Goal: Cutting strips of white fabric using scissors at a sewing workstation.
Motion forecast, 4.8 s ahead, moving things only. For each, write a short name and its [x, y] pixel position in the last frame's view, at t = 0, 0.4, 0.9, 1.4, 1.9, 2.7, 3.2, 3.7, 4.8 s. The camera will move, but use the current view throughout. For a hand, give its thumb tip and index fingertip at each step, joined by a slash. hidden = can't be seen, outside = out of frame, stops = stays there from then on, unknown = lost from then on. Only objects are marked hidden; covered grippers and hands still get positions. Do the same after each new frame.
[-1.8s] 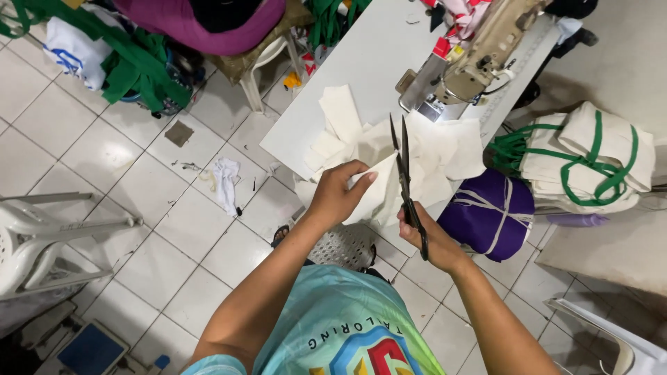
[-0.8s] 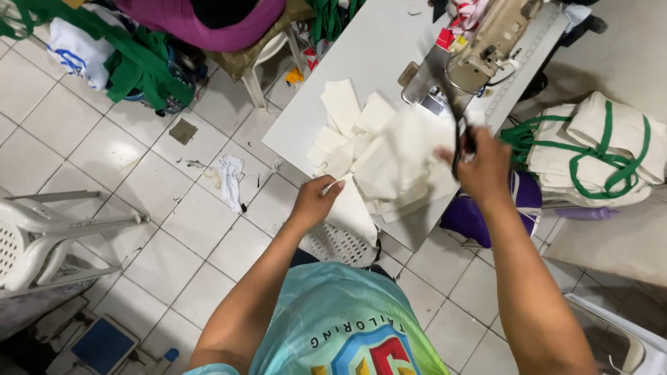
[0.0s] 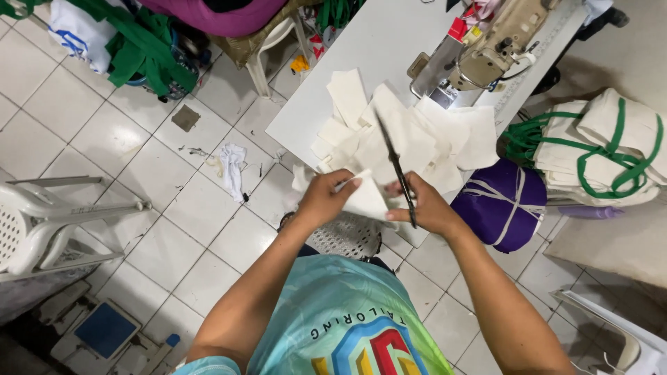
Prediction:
large black scissors: [397, 169] [577, 75] [396, 211] [380, 189] [547, 72] [379, 201] [420, 129] [465, 95] [403, 133]
chain of white fabric pieces: [365, 198] [403, 188] [326, 206] [336, 206] [395, 189] [325, 215] [378, 219] [334, 207] [372, 223]
left hand: [358, 181]/[360, 188] [348, 206]/[347, 213] [328, 186]/[328, 191] [336, 187]/[338, 194] [350, 209]/[349, 214] [333, 186]/[335, 189] [376, 213]/[372, 209] [336, 177]/[338, 186] [376, 205]/[376, 209]
right hand: [380, 221]/[393, 191] [501, 129]/[526, 120] [407, 244]/[408, 245] [381, 220]/[391, 224] [481, 132]/[504, 123] [384, 224]/[394, 231] [397, 182]/[408, 173] [444, 141]/[467, 134] [383, 189]/[391, 177]

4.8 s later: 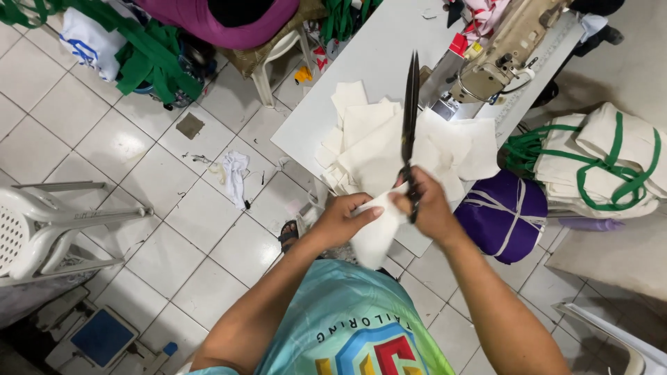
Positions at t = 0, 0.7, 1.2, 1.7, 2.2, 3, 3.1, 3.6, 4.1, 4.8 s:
large black scissors: [409, 141] [407, 204] [394, 189] [495, 79] [401, 216] [504, 96] [537, 74] [383, 229] [396, 167] [531, 83]
chain of white fabric pieces: [377, 229] [332, 211] [339, 213] [398, 181] [350, 209] [404, 187] [402, 179] [338, 214] [361, 209] [342, 197]
left hand: [382, 211]/[381, 215] [331, 183]/[333, 191] [337, 187]/[340, 194] [355, 202]/[354, 208] [338, 182]/[341, 187] [366, 208]/[358, 213] [354, 197]/[353, 207] [327, 182]/[333, 188] [356, 186]/[365, 191] [332, 186]/[331, 195]
right hand: [388, 196]/[396, 183] [416, 235]/[419, 238] [398, 225]/[410, 221] [451, 132]/[467, 119] [410, 241]/[412, 247] [455, 160]/[471, 144] [482, 127]/[501, 113] [395, 256]/[398, 262] [361, 228]/[379, 202] [490, 105]/[524, 100]

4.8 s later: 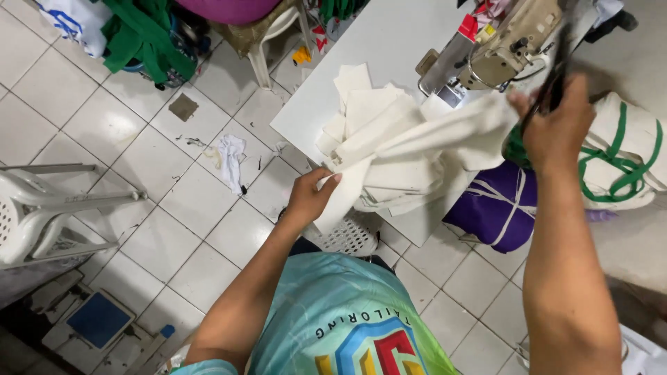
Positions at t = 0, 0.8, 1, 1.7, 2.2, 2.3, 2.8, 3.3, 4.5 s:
large black scissors: [554, 71] [393, 189] [392, 184] [510, 68] [394, 220] [392, 219] [399, 160] [522, 74] [509, 114]
chain of white fabric pieces: [349, 187] [342, 186] [342, 190] [377, 187] [346, 195] [344, 194] [376, 198] [409, 166] [406, 204]
left hand: [339, 176]/[338, 185] [334, 176]/[335, 183] [334, 178]/[336, 183] [358, 189]/[358, 193] [338, 179]/[340, 186] [339, 179]/[340, 185] [370, 195]/[374, 200] [347, 187]/[351, 187] [372, 210]/[367, 217]
right hand: [509, 94]/[546, 90] [394, 217]/[405, 221] [396, 215]/[408, 219] [464, 117]/[487, 108] [405, 247]/[412, 257] [397, 239]/[404, 248] [377, 213]/[390, 194] [490, 104]/[514, 99] [445, 176]/[463, 162]

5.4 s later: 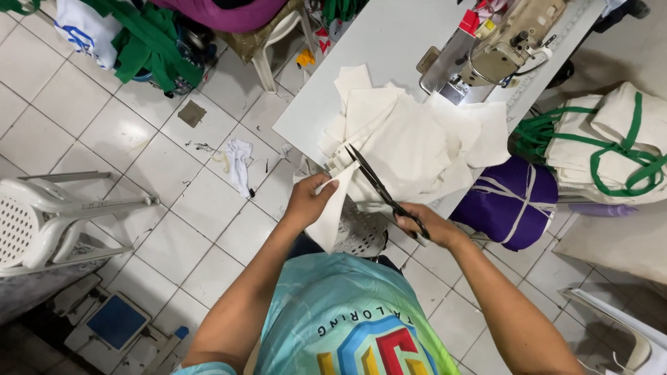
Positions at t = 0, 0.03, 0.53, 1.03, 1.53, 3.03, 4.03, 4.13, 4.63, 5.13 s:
large black scissors: [384, 194] [383, 192] [448, 117] [440, 157] [378, 189] [387, 188] [403, 211] [397, 211] [406, 138] [485, 95]
chain of white fabric pieces: [333, 208] [333, 208] [399, 213] [340, 212] [338, 212] [342, 209] [330, 213] [330, 214] [376, 215] [335, 215]
left hand: [333, 183]/[335, 191] [333, 183]/[335, 191] [367, 210]/[363, 208] [337, 183]/[338, 190] [334, 183]/[337, 189] [342, 196]/[347, 202] [333, 185]/[336, 191] [333, 185]/[337, 192] [375, 204]/[372, 215] [348, 181]/[348, 186]
right hand: [392, 223]/[401, 227] [391, 220]/[402, 222] [414, 182]/[425, 160] [431, 190]/[434, 187] [388, 223]/[402, 223] [383, 223]/[396, 225] [416, 236]/[422, 246] [405, 235]/[414, 244] [387, 196]/[399, 182] [456, 124]/[482, 117]

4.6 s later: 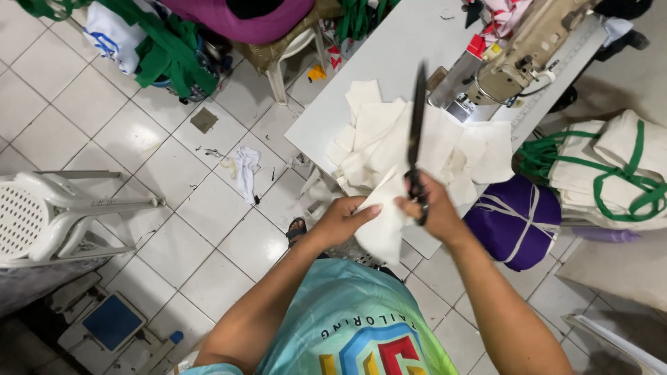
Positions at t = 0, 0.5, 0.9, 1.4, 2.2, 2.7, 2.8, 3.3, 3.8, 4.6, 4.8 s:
large black scissors: [415, 146] [492, 108] [406, 222] [403, 184] [579, 99] [419, 226] [412, 224] [401, 201] [441, 140] [404, 223] [388, 199]
chain of white fabric pieces: [382, 219] [342, 218] [338, 216] [352, 204] [406, 218] [356, 199] [358, 201] [360, 203] [385, 215] [333, 208] [336, 208]
left hand: [382, 207]/[380, 218] [356, 186]/[356, 191] [350, 182]/[351, 188] [362, 177]/[364, 185] [372, 214]/[376, 215] [341, 191]/[343, 196] [341, 190]/[344, 196] [343, 195]/[343, 202] [385, 218]/[384, 220] [349, 180]/[349, 190] [355, 184]/[355, 193]
right hand: [394, 201]/[406, 188] [463, 135]/[489, 129] [416, 246]/[422, 256] [409, 220]/[421, 221] [498, 141]/[531, 129] [429, 249]/[433, 260] [422, 245]/[427, 256] [414, 226]/[422, 234] [400, 197]/[409, 170] [415, 252]/[419, 257] [394, 230]/[407, 234]

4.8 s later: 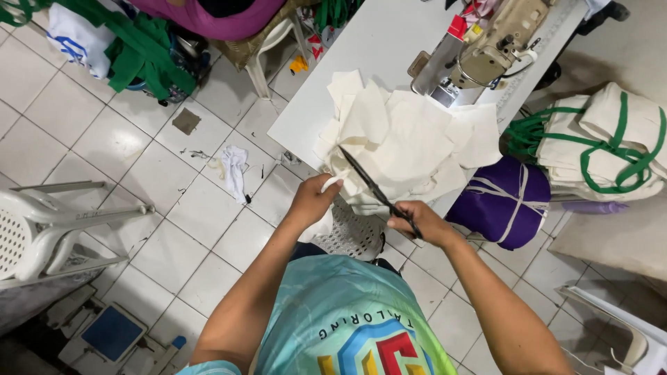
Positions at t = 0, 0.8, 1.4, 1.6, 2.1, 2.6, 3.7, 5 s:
large black scissors: [377, 193] [550, 47] [389, 188] [388, 164] [516, 64] [419, 186] [526, 40] [409, 167]
chain of white fabric pieces: [325, 206] [365, 191] [343, 191] [345, 192] [370, 212] [354, 184] [376, 172] [369, 197]
left hand: [342, 180]/[343, 189] [348, 188]/[354, 194] [329, 181]/[333, 189] [335, 181]/[340, 189] [353, 202]/[352, 211] [341, 187]/[340, 193] [342, 190]/[343, 202] [361, 207]/[363, 209]
right hand: [385, 224]/[398, 227] [482, 78]/[515, 71] [399, 209]/[399, 220] [392, 198]/[402, 201] [468, 106]/[486, 98] [428, 215]/[432, 223] [472, 97]/[501, 71] [386, 223]/[401, 183]

